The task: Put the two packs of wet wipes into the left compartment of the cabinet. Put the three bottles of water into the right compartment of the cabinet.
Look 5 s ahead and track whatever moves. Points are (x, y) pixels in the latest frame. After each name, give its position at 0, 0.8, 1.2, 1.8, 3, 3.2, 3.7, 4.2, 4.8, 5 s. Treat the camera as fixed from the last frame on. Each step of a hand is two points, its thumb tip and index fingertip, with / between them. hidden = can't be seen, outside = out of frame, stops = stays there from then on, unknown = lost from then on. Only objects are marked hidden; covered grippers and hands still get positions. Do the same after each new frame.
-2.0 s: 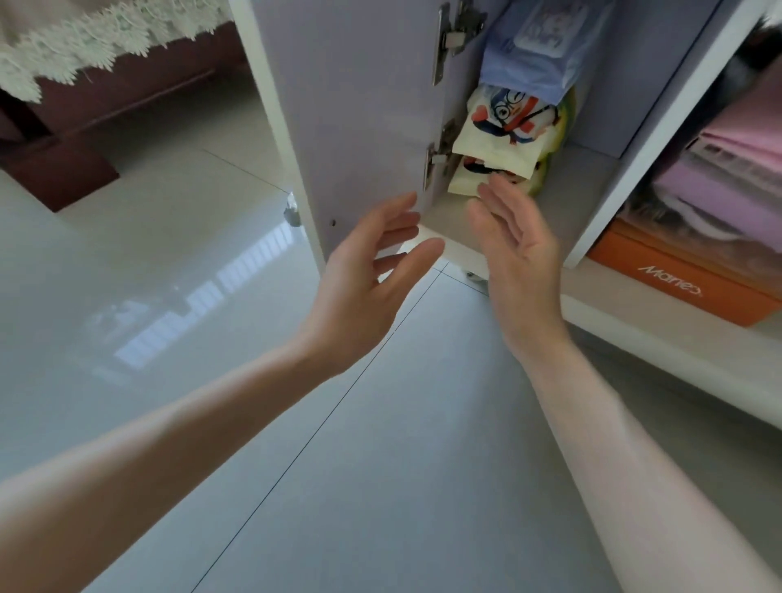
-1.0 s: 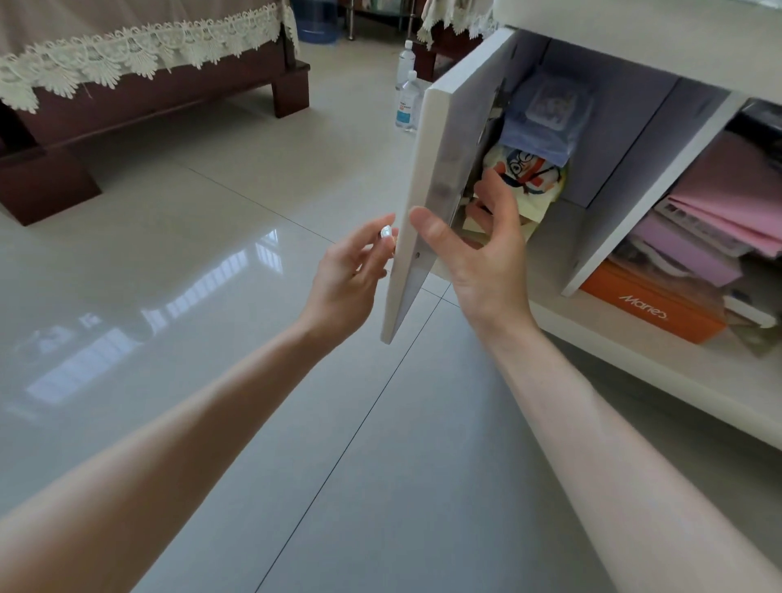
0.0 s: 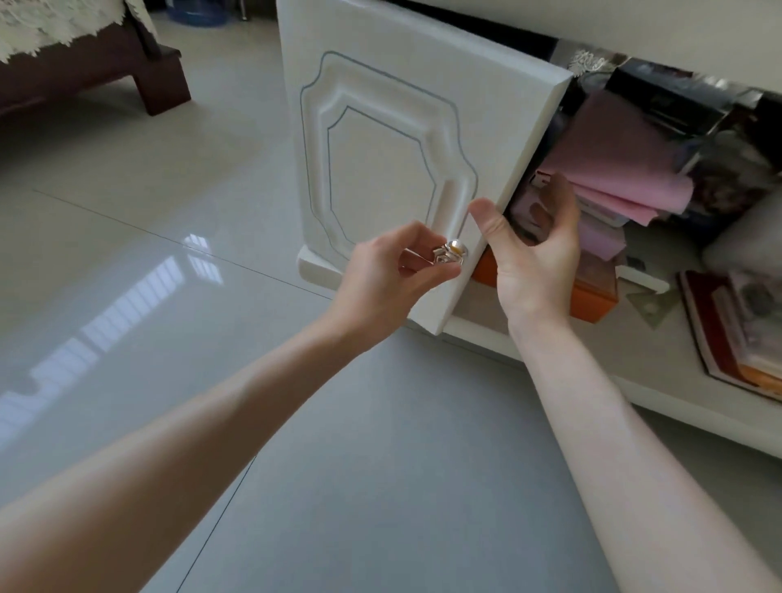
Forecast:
white cabinet door with metal knob: (397, 165) (400, 147) (383, 129) (383, 129) hidden hidden hidden hidden hidden hidden
left hand: (459, 265)/(449, 253) (483, 226)/(479, 218) (479, 210)/(477, 169) unknown
right hand: (474, 195)/(548, 171) (499, 165)/(544, 156) (542, 182)/(555, 180) unknown

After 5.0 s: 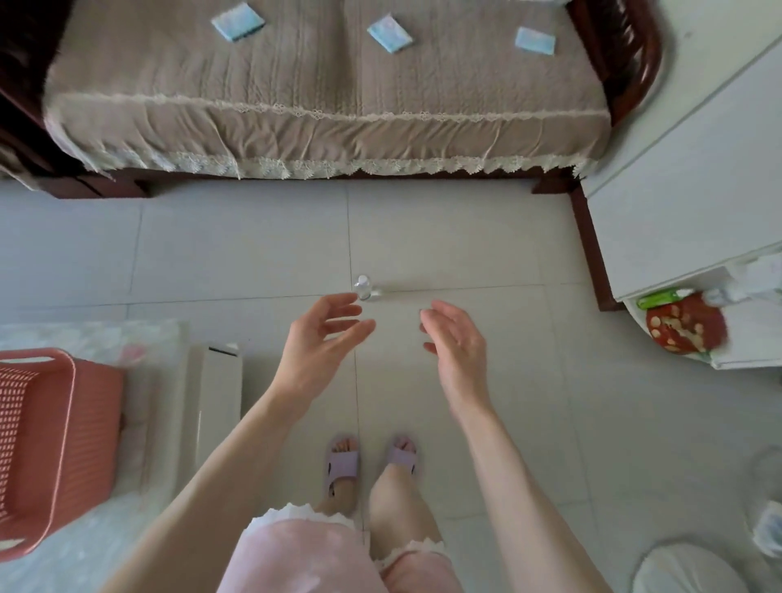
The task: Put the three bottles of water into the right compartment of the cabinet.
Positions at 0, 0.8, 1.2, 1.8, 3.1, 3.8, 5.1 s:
clear bottle with white cap and teal label: (363, 287) (363, 287) (363, 287) (363, 282) (246, 142) (39, 15) outside
left hand: (370, 322)/(360, 297) (370, 220)/(357, 213) (349, 260)/(340, 256) (357, 278)/(351, 273) (252, 111)/(210, 101) outside outside
right hand: (423, 313)/(425, 304) (396, 202)/(395, 203) (367, 249)/(368, 246) (363, 276)/(362, 266) (225, 81)/(219, 84) outside outside

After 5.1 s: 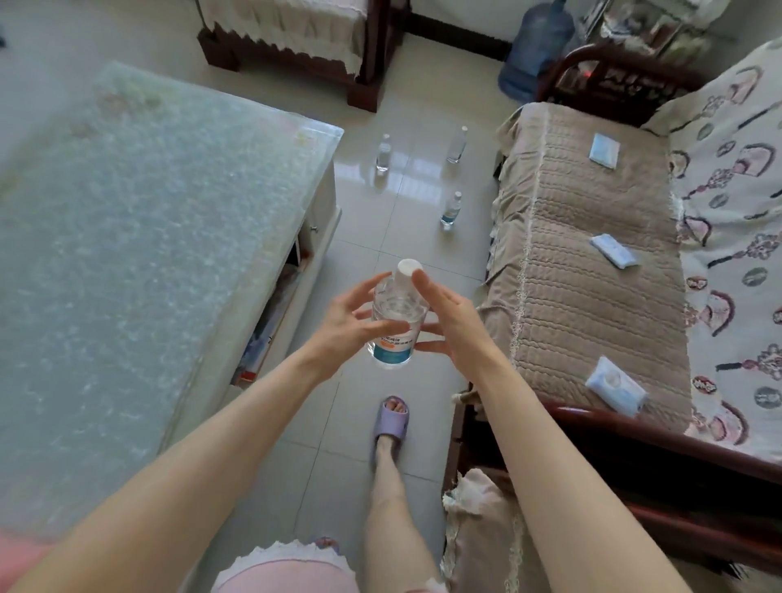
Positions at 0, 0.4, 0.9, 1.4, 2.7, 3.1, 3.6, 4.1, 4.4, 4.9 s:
white cabinet door with metal knob: (323, 210) (323, 210) (323, 210) (323, 210) (326, 200) (348, 195) (360, 184) (367, 174) stops
clear bottle with white cap and teal label: (397, 317) (396, 200) (366, 181) (344, 227) (320, 258) (340, 250) (363, 230) (369, 218) (367, 213) (364, 210)
left hand: (411, 329)/(395, 276) (408, 214)/(387, 182) (373, 196)/(357, 173) (351, 233)/(334, 217) (324, 262)/(308, 248) (344, 255)/(330, 240) (365, 233)/(353, 219) (371, 223)/(361, 207) (370, 218)/(361, 204) (367, 215)/(357, 201)
right hand: (412, 273)/(399, 287) (399, 167)/(391, 183) (363, 159)/(359, 173) (339, 210)/(335, 217) (324, 230)/(326, 228) (357, 229)/(361, 222) (381, 212)/(379, 205) (390, 199)/(387, 191) (391, 194)/(388, 187) (391, 195)/(396, 194)

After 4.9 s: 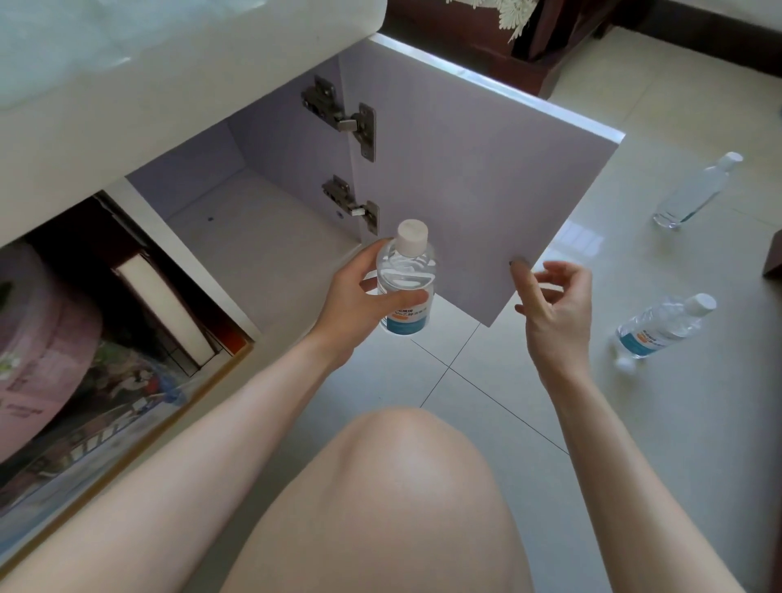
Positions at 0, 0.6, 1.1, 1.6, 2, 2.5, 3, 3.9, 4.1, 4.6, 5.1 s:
white cabinet door with metal knob: (470, 177) (441, 207) stops
clear bottle with white cap and teal label: (407, 281) (361, 261) (299, 222) (261, 199) (237, 174) (235, 164) stops
left hand: (420, 298)/(406, 247) (368, 266)/(346, 221) (314, 217)/(275, 185) (274, 196)/(245, 193) (253, 171)/(226, 175) (260, 178)/(232, 184) (354, 257)/(331, 244) (632, 355)/(617, 330) (643, 331)/(627, 311) (671, 319)/(653, 297) (660, 320)/(661, 303)
right hand: (517, 259)/(536, 260) (373, 272)/(374, 256) (314, 230)/(320, 220) (284, 208)/(293, 204) (260, 183)/(269, 184) (279, 188)/(289, 191) (391, 270)/(395, 262) (682, 392)/(678, 385) (691, 369)/(690, 368) (692, 338)/(708, 338) (679, 321)/(679, 314)

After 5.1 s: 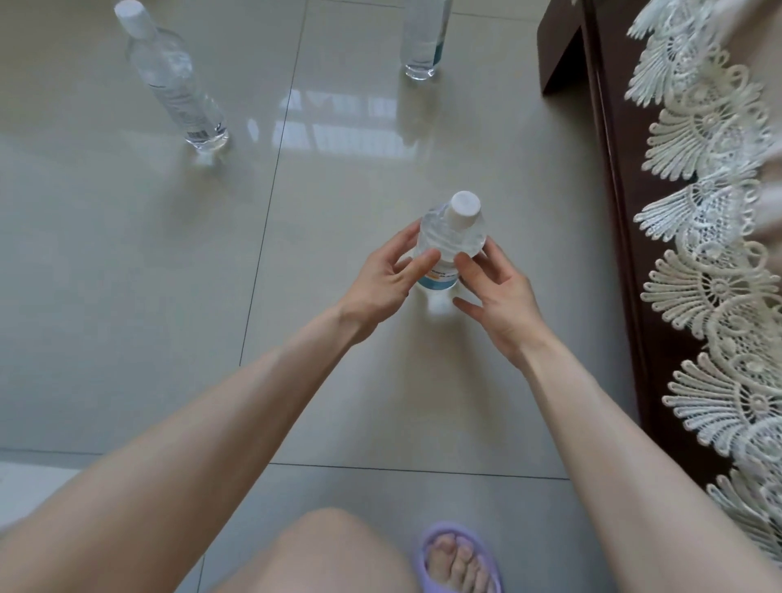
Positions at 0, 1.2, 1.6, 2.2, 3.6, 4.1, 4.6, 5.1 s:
clear bottle with white cap and teal label: (448, 242) (377, 470) outside hidden hidden hidden hidden hidden
left hand: (436, 253)/(434, 220) (355, 493)/(347, 378) outside/(128, 577) outside outside outside outside unknown
right hand: (453, 251)/(460, 225) (423, 477)/(407, 363) outside/(233, 540) outside outside outside outside unknown

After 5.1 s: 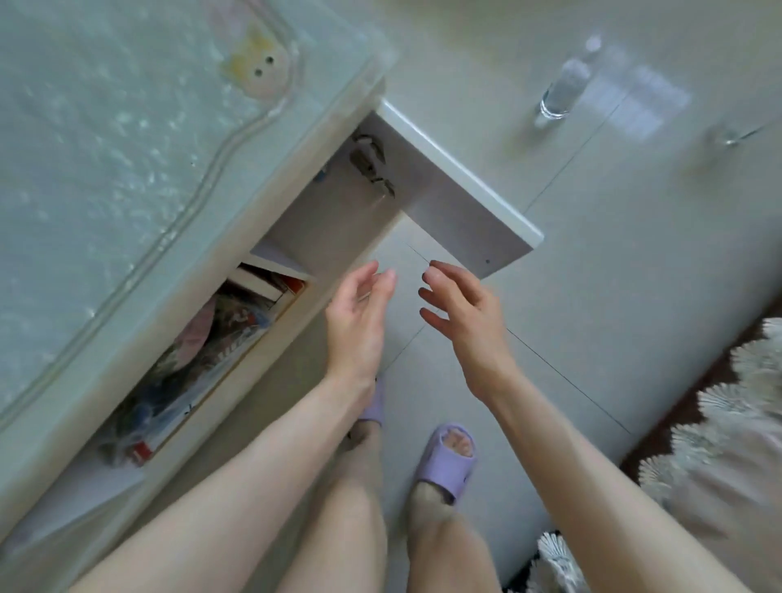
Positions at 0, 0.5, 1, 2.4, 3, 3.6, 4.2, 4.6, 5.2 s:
clear bottle with white cap and teal label: (567, 83) (567, 83) (567, 83) (574, 78) outside outside outside (558, 248) (391, 268)
left hand: (391, 270)/(383, 258) (750, 46)/(718, 29) outside (580, 45)/(560, 62) outside outside outside (583, 241)/(534, 215) (379, 276)/(379, 262)
right hand: (427, 272)/(424, 264) outside outside (591, 44)/(583, 59) outside outside outside (735, 109)/(589, 194) (392, 236)/(393, 246)

